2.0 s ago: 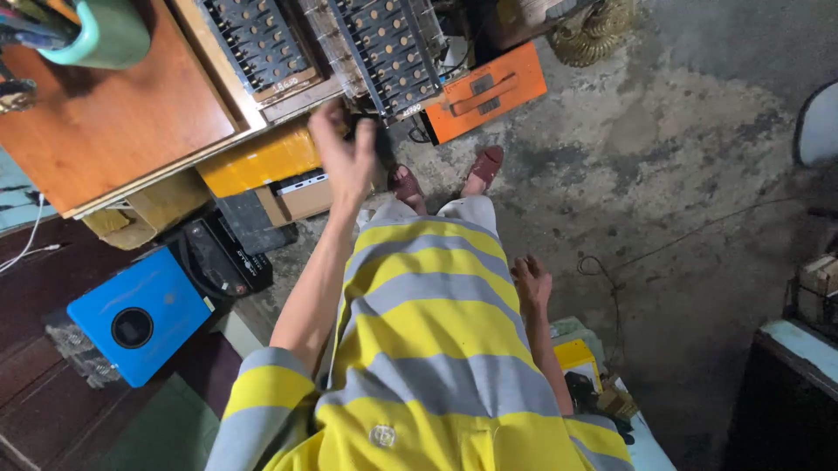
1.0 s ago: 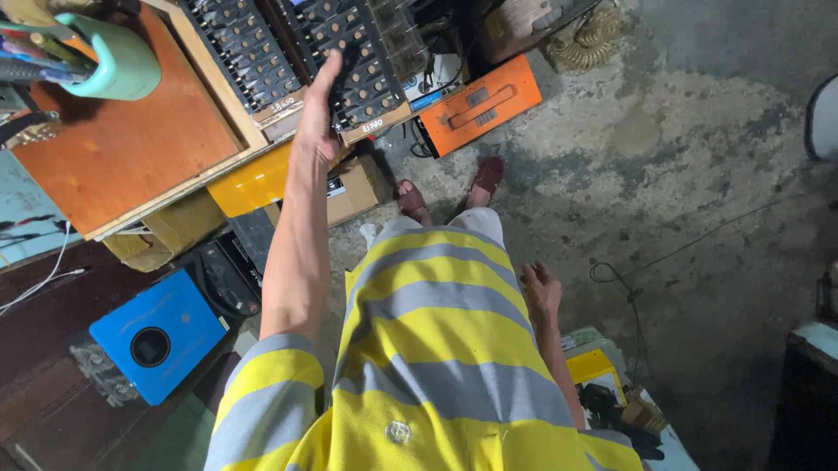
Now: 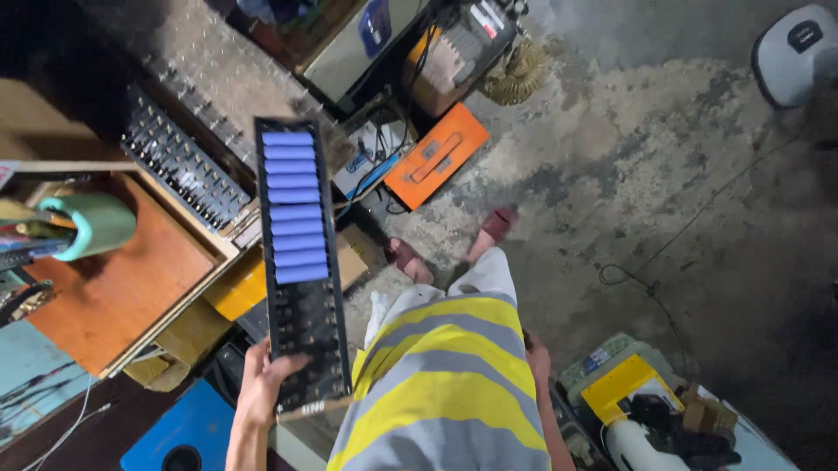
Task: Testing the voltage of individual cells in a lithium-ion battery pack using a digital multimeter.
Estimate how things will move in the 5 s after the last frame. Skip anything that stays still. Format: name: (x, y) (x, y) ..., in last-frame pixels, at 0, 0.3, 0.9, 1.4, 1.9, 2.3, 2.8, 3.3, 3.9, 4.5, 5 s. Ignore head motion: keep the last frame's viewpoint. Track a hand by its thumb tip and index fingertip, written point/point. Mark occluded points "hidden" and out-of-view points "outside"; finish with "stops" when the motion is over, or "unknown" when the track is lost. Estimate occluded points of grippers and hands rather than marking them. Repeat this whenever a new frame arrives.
black battery holder tray with purple cells: (301, 262) (430, 227) (718, 30) outside outside outside outside outside outside outside outside
left hand: (305, 358)/(303, 342) (406, 336)/(401, 322) (714, 112)/(684, 110) outside outside outside outside outside outside outside outside
right hand: (511, 333)/(517, 329) (556, 312)/(560, 308) (692, 276)/(680, 285) (716, 164)/(707, 175) outside outside outside outside outside outside outside

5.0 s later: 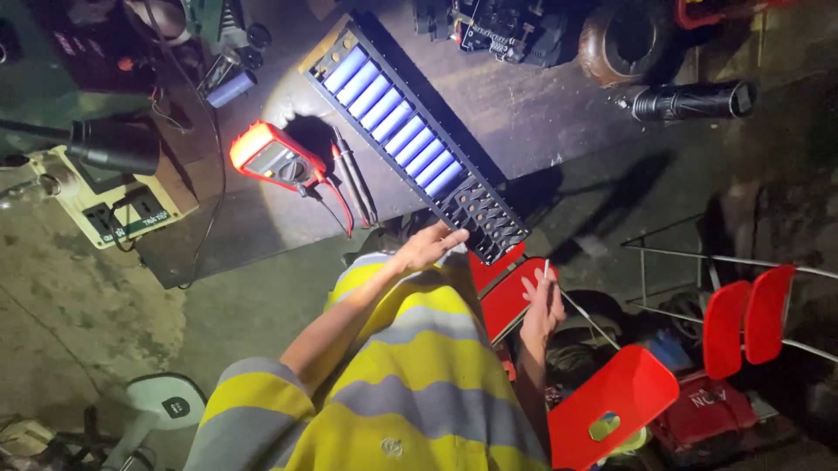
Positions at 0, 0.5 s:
white cigarette: (546, 270) (624, 218)
left hand: (465, 234)/(458, 238) (411, 206)/(422, 220)
right hand: (546, 279)/(548, 270) (625, 250)/(631, 232)

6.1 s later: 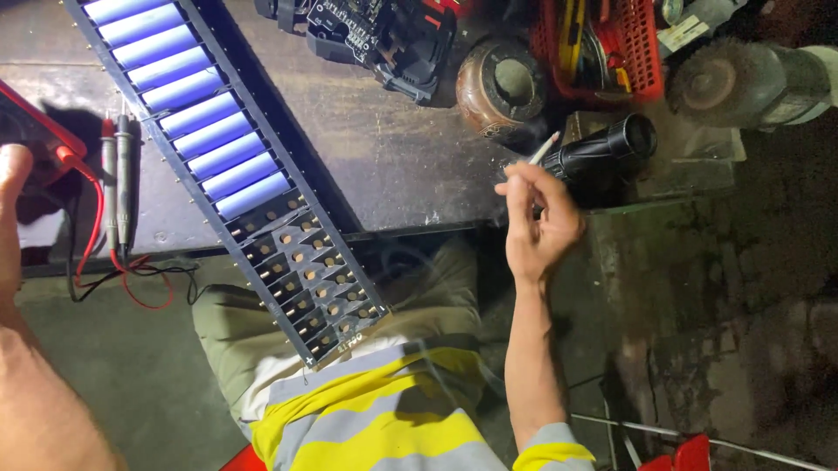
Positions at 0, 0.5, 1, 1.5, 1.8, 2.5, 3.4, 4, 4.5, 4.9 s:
red digital multimeter: hidden (11, 121) (22, 124) (26, 126) (23, 128) (9, 151) outside outside (531, 285) (429, 161)
white cigarette: (542, 149) (529, 94) (522, 96) (519, 110) (517, 101) (524, 90) (515, 111) stops
right hand: (517, 179)/(516, 169) (524, 115)/(538, 112) (521, 113)/(522, 117) (511, 114)/(519, 106) (519, 119)/(522, 102) (522, 103)/(521, 106) (528, 133)/(564, 136) (545, 343)/(502, 311) (505, 282)/(490, 249) (431, 179)/(440, 148)

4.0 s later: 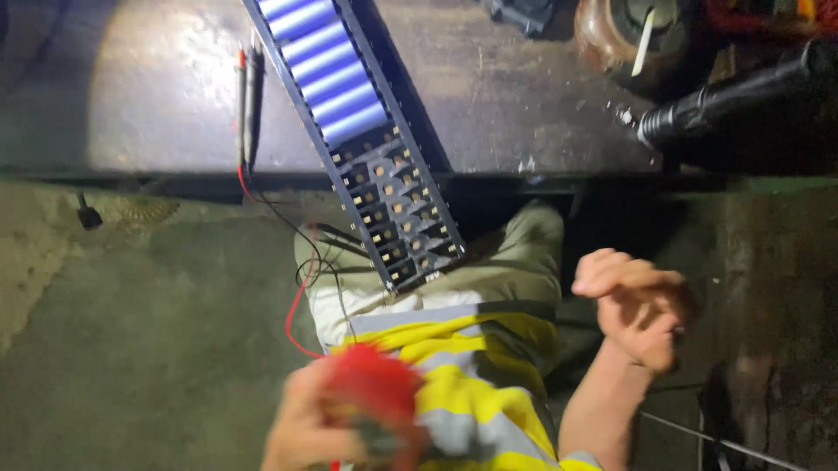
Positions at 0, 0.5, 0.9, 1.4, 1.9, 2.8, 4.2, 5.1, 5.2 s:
black battery holder tray with purple cells: (334, 85) (334, 85) (334, 85) (334, 85) (334, 85) (324, 66) (324, 75) stops
red digital multimeter: (373, 406) (641, 241) (533, 95) (513, 15) (503, 13) outside outside outside (451, 1)
red slatted folding chair: (319, 389) (319, 389) (319, 389) (319, 389) (319, 389) (319, 389) (315, 386) (240, 387) (243, 392)
left hand: outside/(466, 376) (597, 285)/(590, 234) (509, 151)/(498, 110) (467, 75)/(460, 18) (375, 246)/(347, 218) (364, 219)/(364, 203) (313, 359)/(296, 361) (241, 306)/(253, 327) (243, 307)/(257, 328)
right hand: (638, 308)/(590, 269) (599, 233)/(586, 199) (528, 118)/(543, 83) (521, 32)/(513, 15) (510, 39)/(511, 21) (433, 15)/outside (439, 45)/(450, 11) (445, 54)/(472, 13) (449, 52)/(482, 10)

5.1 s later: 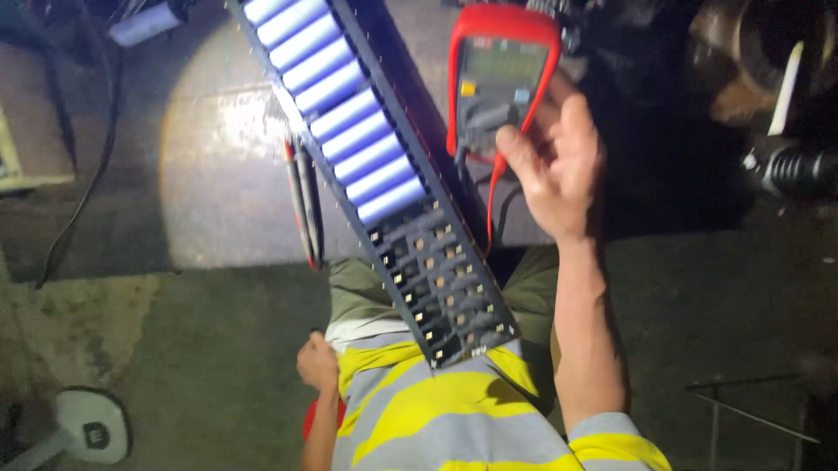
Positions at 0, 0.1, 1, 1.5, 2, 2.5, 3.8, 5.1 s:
red digital multimeter: (499, 82) (507, 86) (554, 81) (557, 89) (551, 94) stops
red-tipped test probe: (297, 199) (297, 199) (297, 199) (297, 199) (281, 177) (281, 206) (463, 387) (258, 405)
black-tipped test probe: (309, 199) (309, 199) (309, 199) (309, 199) (292, 177) (270, 209) (442, 366) (718, 430)
left hand: (312, 338)/(325, 354) (314, 340)/(328, 356) (276, 306)/(281, 315) (241, 226)/(221, 220) (304, 198)/(274, 199) (284, 220)/(270, 218) (451, 390)/(453, 372) outside/(334, 427)
right hand: (502, 130)/(533, 76) (507, 131)/(546, 75) (539, 127)/(594, 81) (563, 142)/(652, 110) (539, 192)/(638, 173) (638, 280)/(691, 266) (443, 386)/(442, 363) outside

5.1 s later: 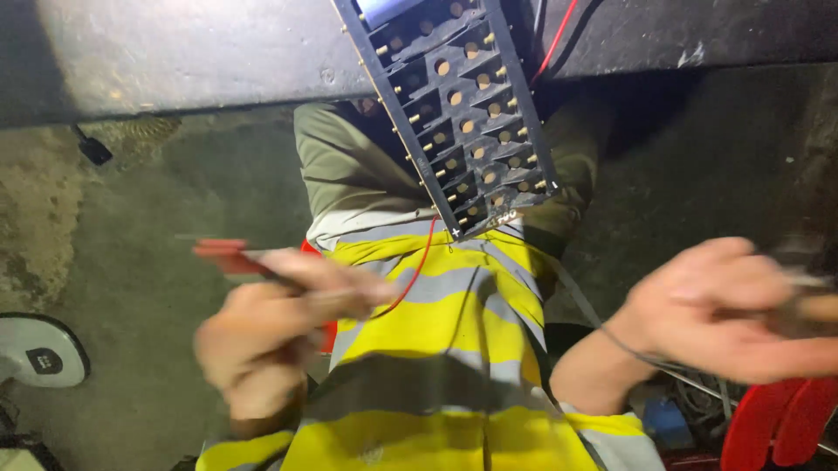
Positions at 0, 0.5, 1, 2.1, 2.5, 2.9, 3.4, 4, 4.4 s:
red-tipped test probe: (255, 266) (51, 340) (120, 174) (196, 99) (223, 79) (240, 68) (242, 71) stops
black-tipped test probe: (792, 277) hidden hidden (522, 48) (544, 29) (571, 38) (566, 38) (559, 38) (552, 43)
left hand: (317, 344)/(361, 295) (80, 334)/(72, 368) (75, 214)/(120, 203) (226, 81)/(226, 47) (259, 62)/(263, 33) (270, 53)/(277, 30) (277, 56)/(284, 35) (277, 60)/(281, 41) (271, 60)/(278, 41)

